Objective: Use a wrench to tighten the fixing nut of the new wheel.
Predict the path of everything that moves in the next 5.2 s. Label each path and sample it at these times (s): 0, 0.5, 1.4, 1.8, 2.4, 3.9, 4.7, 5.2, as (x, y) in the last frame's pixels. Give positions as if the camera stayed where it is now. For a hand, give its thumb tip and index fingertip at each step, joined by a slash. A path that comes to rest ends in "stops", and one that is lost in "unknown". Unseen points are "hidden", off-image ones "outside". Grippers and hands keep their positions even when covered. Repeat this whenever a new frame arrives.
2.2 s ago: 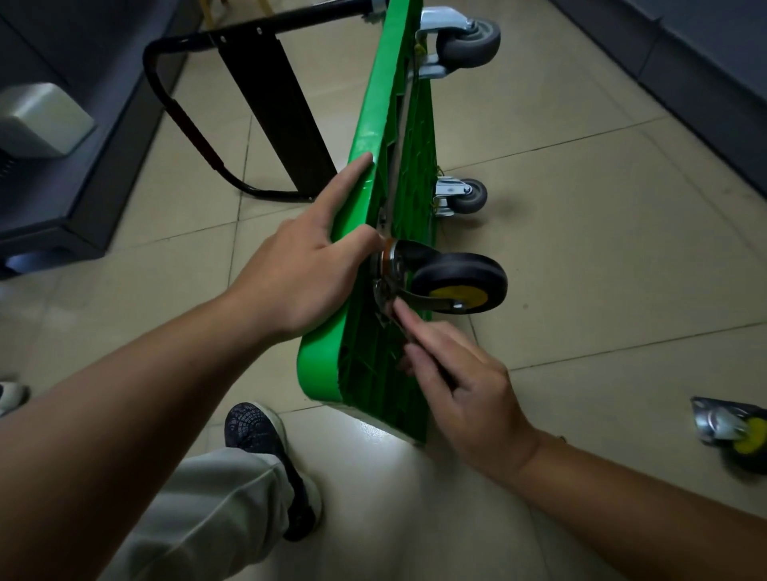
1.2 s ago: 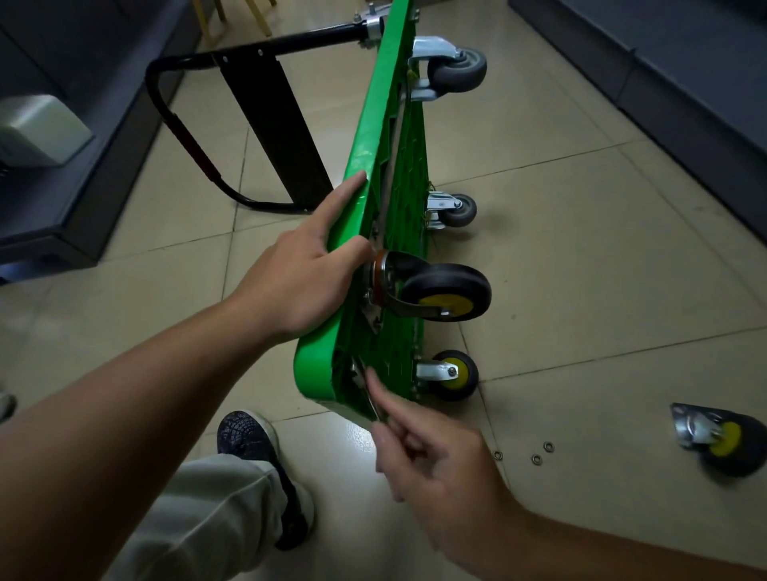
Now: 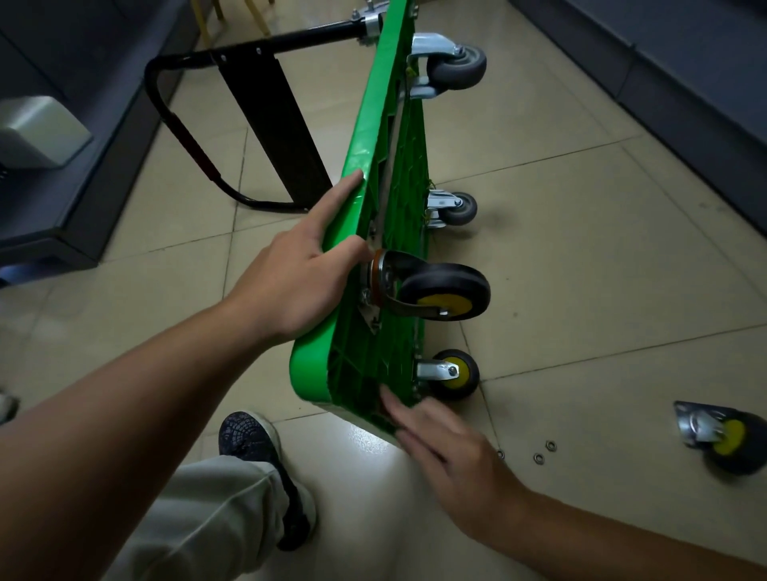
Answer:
silver open-end wrench: (388, 336) (390, 331) (492, 431) (479, 468) (475, 455) hidden (476, 499) (476, 499)
right hand: (400, 424)/(388, 374) (394, 335)/(390, 290) (480, 435)/(472, 433) (477, 480)/(475, 470) (477, 460)/(481, 469) (383, 323)/(388, 312) (383, 333)/(388, 315) (387, 324)/(388, 316)

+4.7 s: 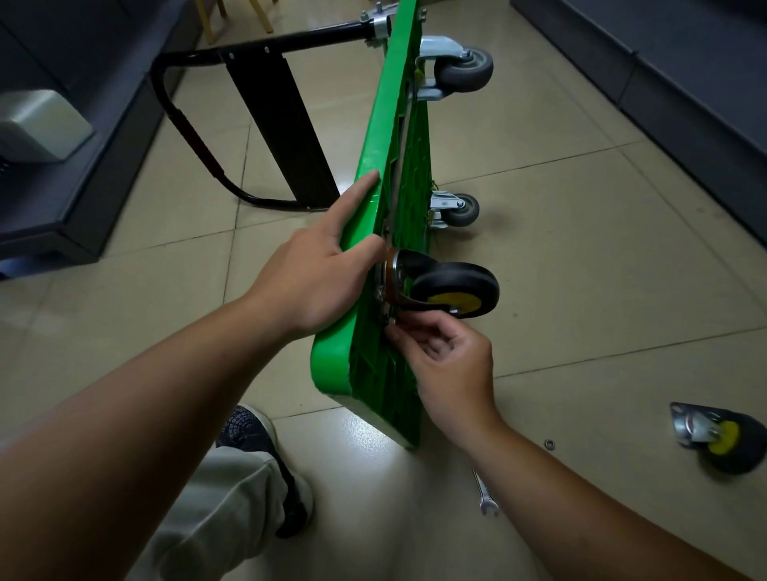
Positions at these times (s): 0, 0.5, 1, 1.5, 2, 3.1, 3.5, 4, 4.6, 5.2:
silver open-end wrench: (482, 488) (482, 488) (482, 488) (482, 488) (482, 488) (482, 488) (482, 488) (467, 440) (476, 369) (387, 311)
right hand: (391, 329)/(396, 312) (395, 321)/(396, 313) (395, 321)/(393, 317) (395, 319)/(394, 313) (390, 321)/(392, 320) (402, 320)/(392, 336) (461, 403)/(466, 403) (473, 470)/(481, 466) (458, 380)/(454, 339) (404, 372)/(405, 328)

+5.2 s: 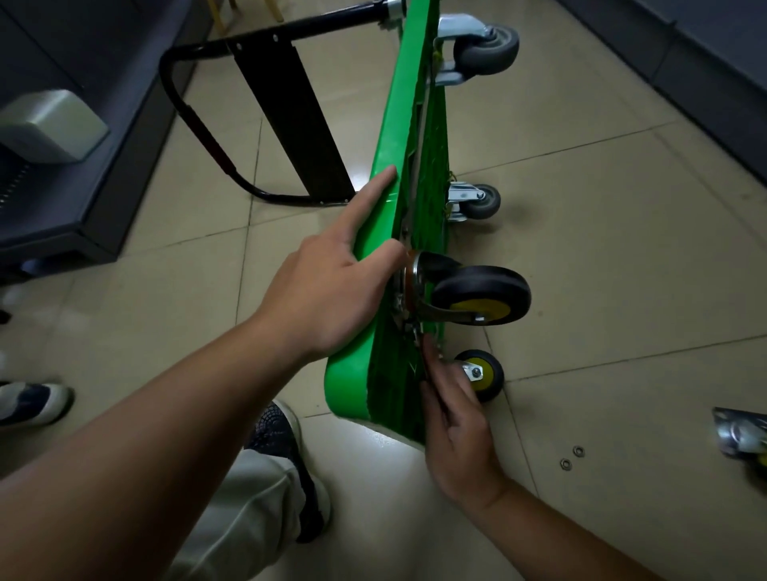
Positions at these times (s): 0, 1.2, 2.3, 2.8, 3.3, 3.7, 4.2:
silver open-end wrench: (424, 362) (428, 329) (439, 356) (432, 451) (481, 363) (479, 336) (497, 344)
small steel fixing nut: (410, 328) (411, 327) (411, 330) (398, 325) (404, 326) (428, 328) (427, 324)
left hand: (402, 242)/(399, 154) (404, 244)/(398, 157) (405, 236)/(402, 154) (389, 235)/(394, 150) (402, 233)/(402, 149) (419, 234)/(416, 150) (420, 234)/(417, 150)
right hand: (426, 382)/(426, 335) (439, 372)/(436, 326) (445, 373)/(437, 332) (399, 387)/(383, 363) (465, 380)/(462, 338) (457, 377)/(453, 335) (447, 378)/(442, 334)

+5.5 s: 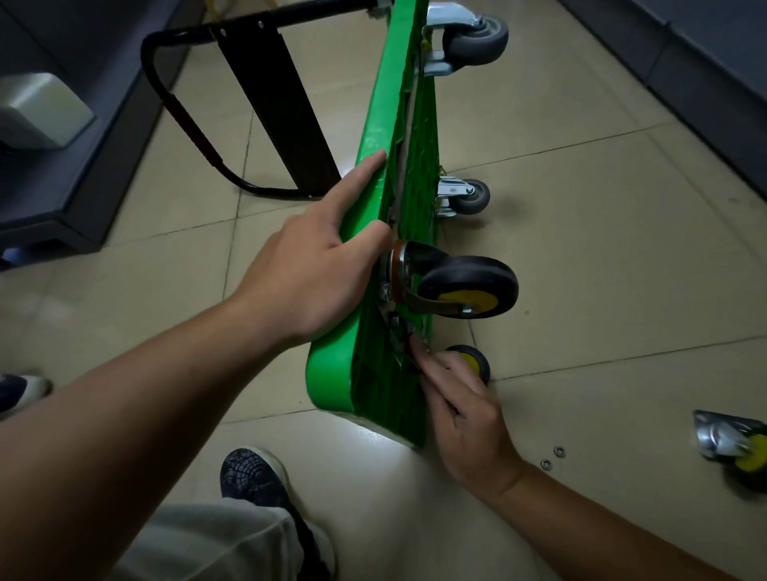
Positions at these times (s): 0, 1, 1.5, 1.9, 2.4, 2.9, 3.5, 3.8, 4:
silver open-end wrench: (410, 352) (415, 403) (410, 348) (407, 342) (409, 397) (426, 350) (408, 350) (402, 387) (410, 387)
right hand: (426, 374)/(419, 334) (398, 359)/(390, 332) (423, 360)/(417, 316) (434, 354)/(418, 316) (398, 361)/(378, 369) (440, 365)/(433, 323) (417, 360)/(413, 321) (396, 371)/(384, 332) (393, 344)/(377, 347)

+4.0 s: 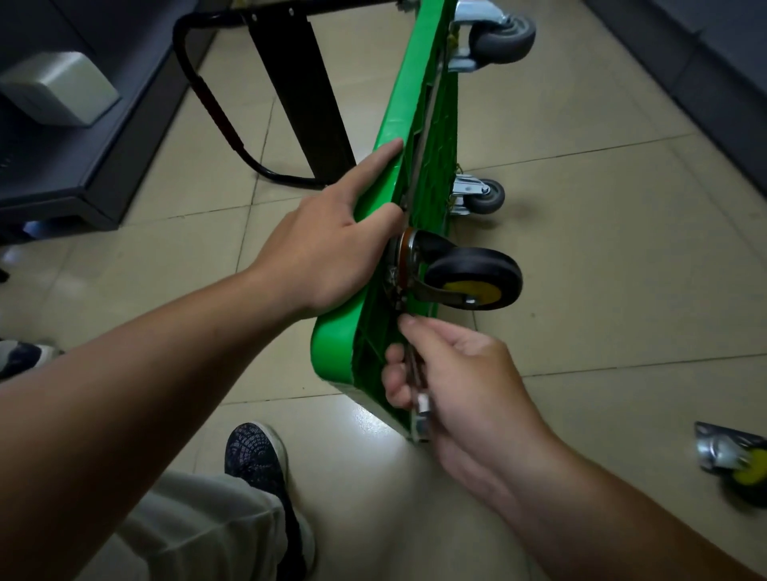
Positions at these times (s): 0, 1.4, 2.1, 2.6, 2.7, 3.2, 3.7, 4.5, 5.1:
silver open-end wrench: (415, 371) (415, 359) (400, 321) (400, 355) (388, 386) (423, 336) (393, 331) (406, 324) (380, 391)
small steel fixing nut: (400, 302) (389, 304) (393, 310) (390, 303) (389, 303) (391, 307) (386, 305) (391, 307) (381, 302)
left hand: (403, 206)/(408, 126) (391, 207)/(397, 124) (387, 209)/(394, 128) (385, 205)/(394, 123) (385, 207)/(392, 123) (389, 210)/(394, 128) (384, 208)/(394, 126) stops
right hand: (401, 329)/(385, 331) (415, 366)/(412, 322) (429, 326)/(407, 295) (394, 369)/(394, 305) (380, 360)/(389, 302) (439, 356)/(429, 312) (407, 357)/(400, 315) (427, 343)/(419, 305) (373, 383)/(376, 321)

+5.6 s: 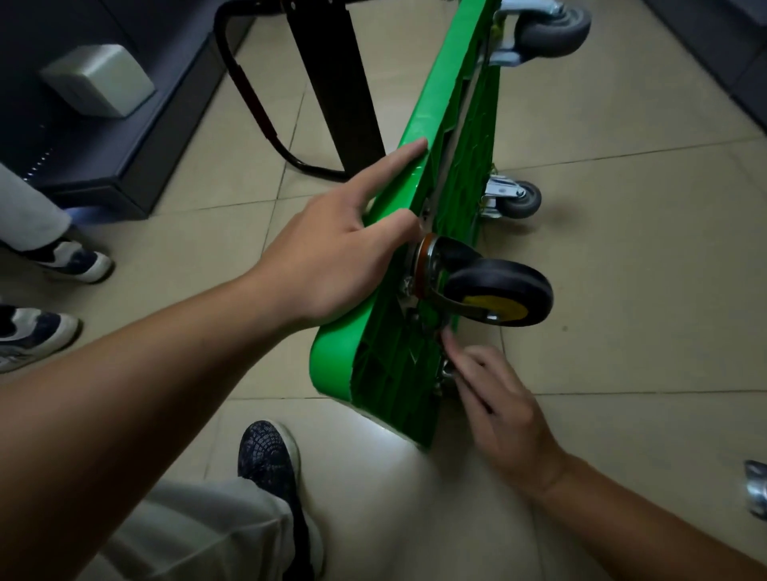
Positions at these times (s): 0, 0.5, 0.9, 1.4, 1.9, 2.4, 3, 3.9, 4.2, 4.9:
silver open-end wrench: (443, 347) (420, 358) (425, 343) (418, 337) (410, 400) (442, 345) (421, 348) (416, 330) (419, 328) (448, 358)
left hand: (423, 218)/(439, 126) (416, 220)/(434, 130) (412, 220)/(436, 131) (413, 222)/(434, 129) (417, 215)/(439, 123) (417, 221)/(437, 130) (405, 216)/(430, 128) (407, 221)/(430, 133) (407, 219)/(430, 129) (419, 215)/(437, 124)
right hand: (459, 367)/(455, 324) (425, 384)/(422, 335) (440, 359)/(429, 325) (425, 360)/(412, 320) (392, 404)/(392, 349) (461, 361)/(452, 318) (432, 377)/(422, 322) (450, 340)/(427, 313) (440, 345)/(418, 315) (459, 393)/(452, 341)

